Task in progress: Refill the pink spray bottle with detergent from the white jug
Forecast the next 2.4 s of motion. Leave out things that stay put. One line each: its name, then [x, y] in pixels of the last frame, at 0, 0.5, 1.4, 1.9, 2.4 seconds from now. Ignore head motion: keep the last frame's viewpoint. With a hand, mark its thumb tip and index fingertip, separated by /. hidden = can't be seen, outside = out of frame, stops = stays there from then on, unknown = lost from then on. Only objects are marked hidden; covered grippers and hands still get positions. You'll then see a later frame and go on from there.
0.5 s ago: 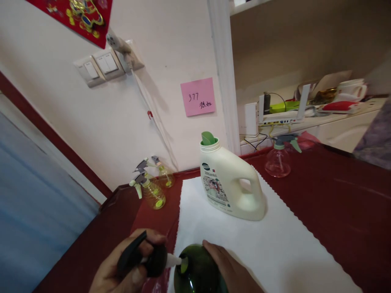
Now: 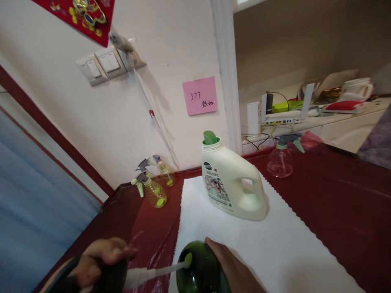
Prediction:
dark green bottle: [200, 269] [202, 268] [205, 259] [196, 227] [199, 228]
black pump head with white tube: hidden [119, 249] [137, 257] stops
right hand: [209, 288]/[202, 241] outside/[205, 238] [213, 278]/[209, 230] unknown

